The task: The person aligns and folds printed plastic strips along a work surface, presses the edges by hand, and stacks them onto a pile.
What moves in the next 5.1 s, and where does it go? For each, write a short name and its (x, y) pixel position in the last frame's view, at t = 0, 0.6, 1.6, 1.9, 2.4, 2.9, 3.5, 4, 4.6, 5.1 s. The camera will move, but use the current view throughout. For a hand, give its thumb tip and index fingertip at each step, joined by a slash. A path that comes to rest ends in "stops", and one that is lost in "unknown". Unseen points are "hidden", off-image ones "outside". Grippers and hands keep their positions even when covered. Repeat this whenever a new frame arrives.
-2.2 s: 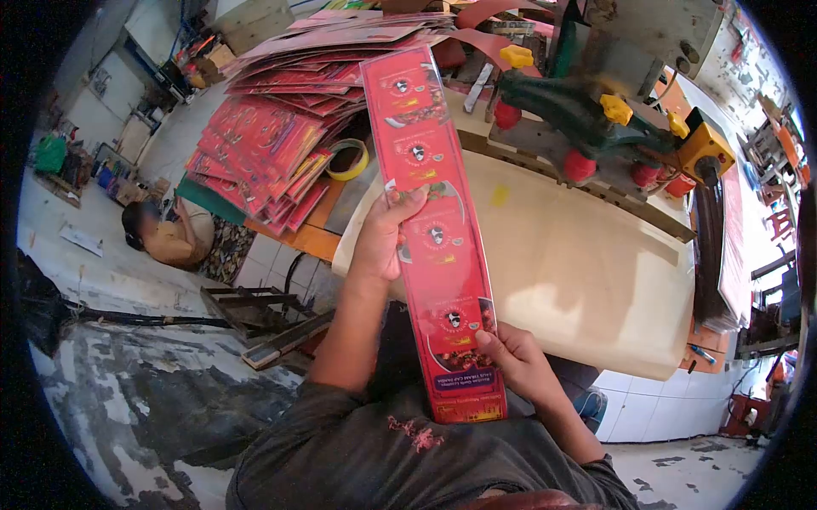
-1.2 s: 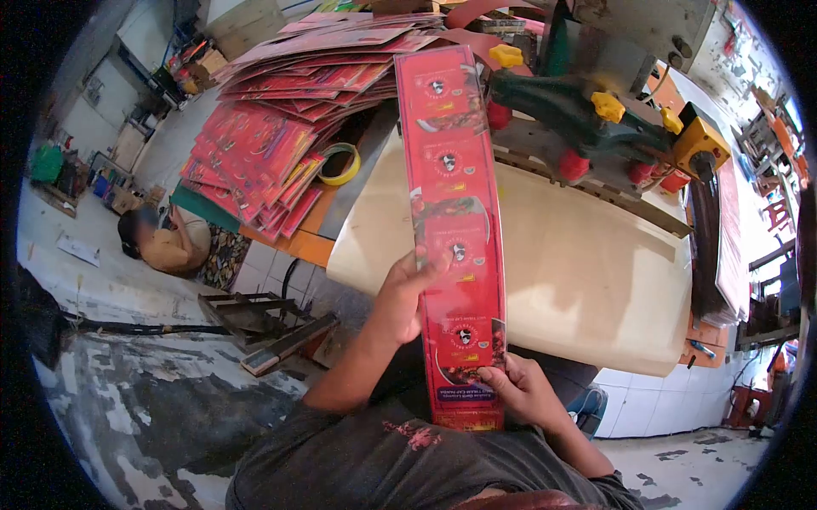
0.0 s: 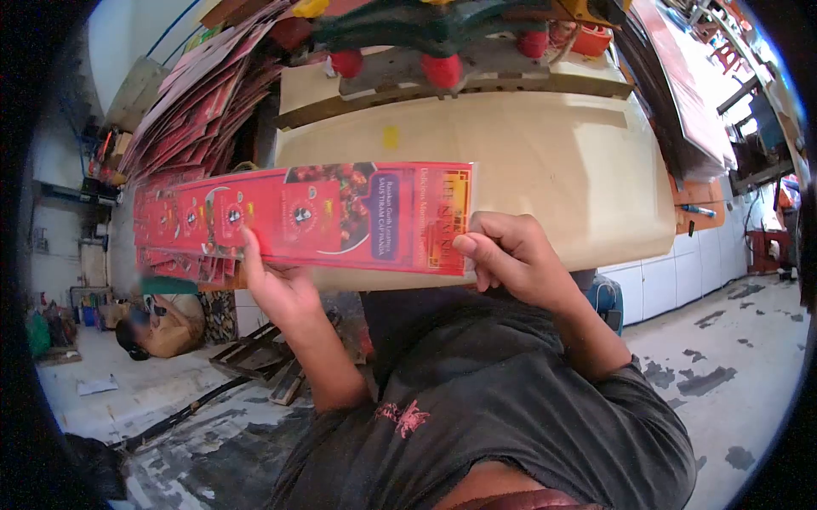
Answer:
long red printed plastic strip: (291, 218) (152, 138) (144, 74) (144, 74) (144, 74) hidden hidden hidden hidden hidden
long red printed plastic strip: (677, 79) (677, 79) (677, 79) (677, 79) (677, 79) (677, 79) (694, 62) (664, 129) (542, 152) (480, 204)
left hand: (244, 232)/(248, 213) (119, 167)/(121, 154) (192, 135)/(247, 140) outside/(410, 485) outside/(513, 507) (449, 443)/(511, 408) (482, 373)/(512, 355) (525, 231)/(543, 228) (368, 221)/(395, 196) (258, 242)/(278, 223)
right hand: (460, 242)/(472, 267) (526, 182)/(533, 200) (525, 183)/(532, 198) (525, 186)/(532, 197) (528, 185)/(533, 194) (687, 166)/(666, 155) (693, 156)/(681, 151) (556, 229)/(532, 246) (629, 214)/(604, 190) (696, 194)/(664, 175)

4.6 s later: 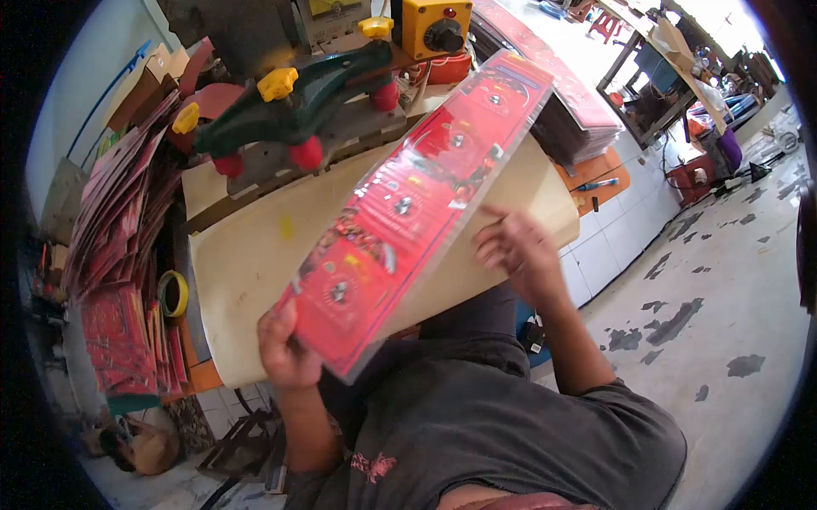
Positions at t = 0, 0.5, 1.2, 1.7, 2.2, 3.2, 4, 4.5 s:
long red printed plastic strip: (411, 199) (368, 267) (349, 273) (344, 273) (345, 271) (349, 245) (348, 236) (349, 238)
left hand: (279, 307)/(297, 278) (198, 346)/(210, 324) (179, 295)/(191, 290) (182, 296)/(191, 295) (180, 296)/(190, 294) (203, 294)/(191, 274) (202, 300)/(195, 287) (204, 299)/(201, 293)
right hand: (514, 222)/(486, 209) (584, 174)/(546, 170) (529, 176)/(507, 167) (520, 167)/(500, 163) (518, 166)/(502, 166) (515, 164)/(513, 164) (519, 163)/(516, 162) (522, 164)/(517, 162)

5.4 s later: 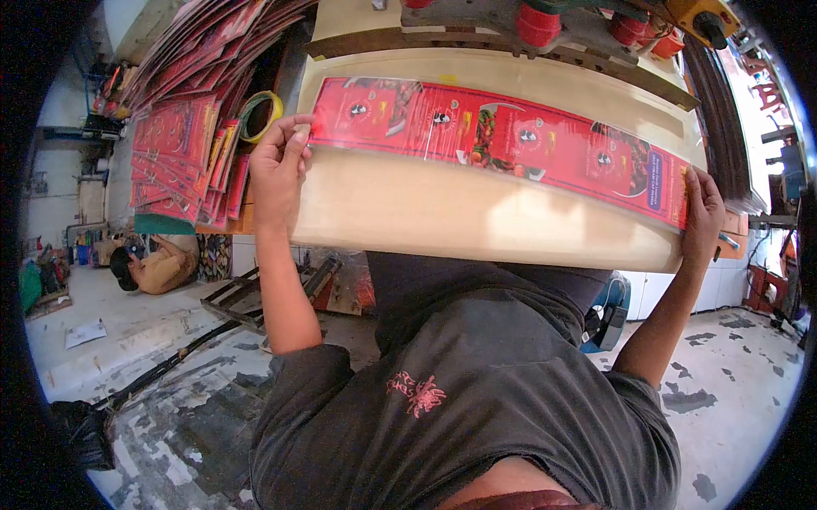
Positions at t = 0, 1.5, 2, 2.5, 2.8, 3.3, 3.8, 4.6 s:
long red printed plastic strip: (516, 136) (524, 136) (534, 138) (532, 136) (522, 135) (520, 136) (519, 136) (518, 110)
left hand: (307, 130)/(311, 120) (289, 152)/(298, 159) (281, 154)/(287, 152) (271, 147)/(277, 144) (277, 150)/(282, 154) (284, 148)/(290, 152) (287, 148)/(293, 144) (321, 116)/(317, 101)
right hand: (693, 173)/(684, 168) (703, 179)/(696, 169) (706, 182)/(698, 172) (704, 183)/(697, 172) (705, 182)/(697, 169) (703, 181)/(695, 169) (700, 173)/(693, 162) (676, 155)/(678, 141)

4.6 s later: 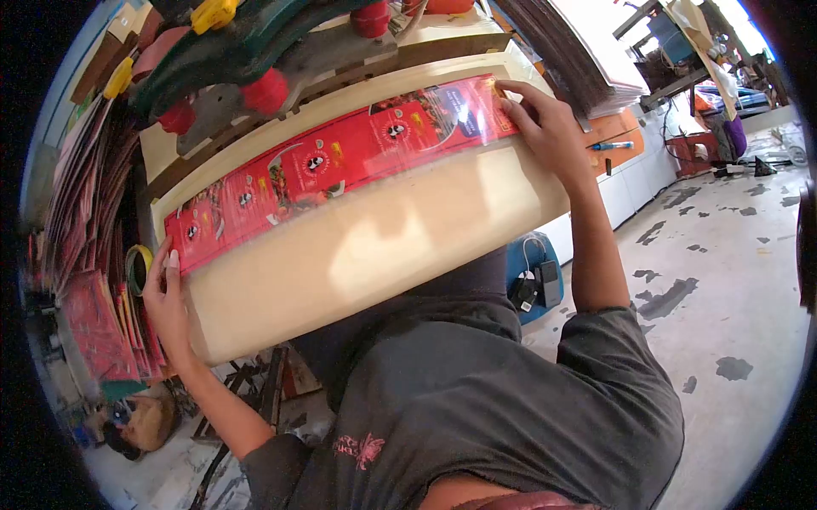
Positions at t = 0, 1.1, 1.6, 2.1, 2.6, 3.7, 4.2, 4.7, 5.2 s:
long red printed plastic strip: (310, 167) (304, 152) (300, 152) (296, 152) (298, 152) (306, 148) (295, 152) (293, 156) (306, 149)
left hand: (173, 256)/(168, 241) (171, 239)/(169, 232) stops
right hand: (505, 104)/(503, 88) (494, 86)/(491, 71) (495, 84)/(488, 70) (489, 80)/(487, 68) (491, 82)/(489, 68) (493, 84)/(494, 73) (502, 91)/(500, 80) (509, 105)/(504, 94) unknown

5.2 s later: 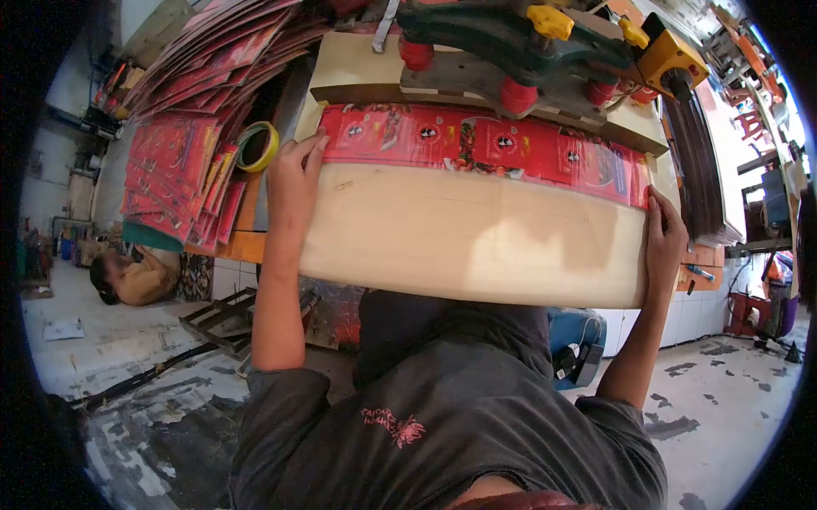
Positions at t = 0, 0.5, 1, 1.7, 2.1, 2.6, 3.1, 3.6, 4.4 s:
left hand: (324, 142)/(321, 131) (323, 143)/(320, 132) (322, 142)/(320, 130) (321, 143)/(320, 131) (322, 143)/(320, 130) (322, 143)/(320, 133) (324, 143)/(322, 131) (333, 128)/(328, 113) (339, 123)/(333, 112)

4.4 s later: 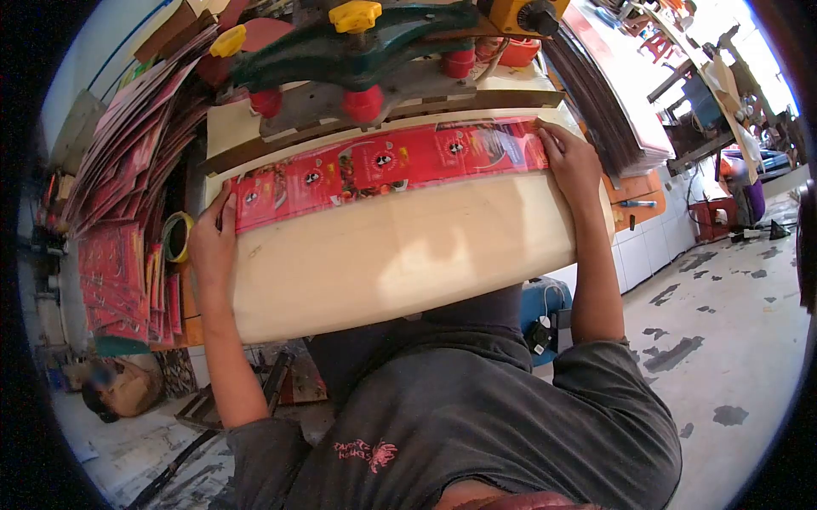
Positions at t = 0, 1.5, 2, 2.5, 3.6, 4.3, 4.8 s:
long red printed plastic strip: (374, 163) (373, 223) (398, 232) (419, 246) (528, 245) (373, 296) (205, 298)
left hand: (233, 197)/(227, 186) (199, 289)/(174, 280) (242, 328)/(234, 314) (261, 367)/(255, 349) (312, 364)/(314, 337) (369, 339)/(362, 313) (248, 333)/(221, 285)
right hand: (543, 132)/(543, 125) (601, 164)/(610, 142) (575, 185)/(576, 165) (467, 340)/(444, 336) (569, 243)/(548, 220) (431, 308)/(423, 288) (465, 326)/(445, 310)

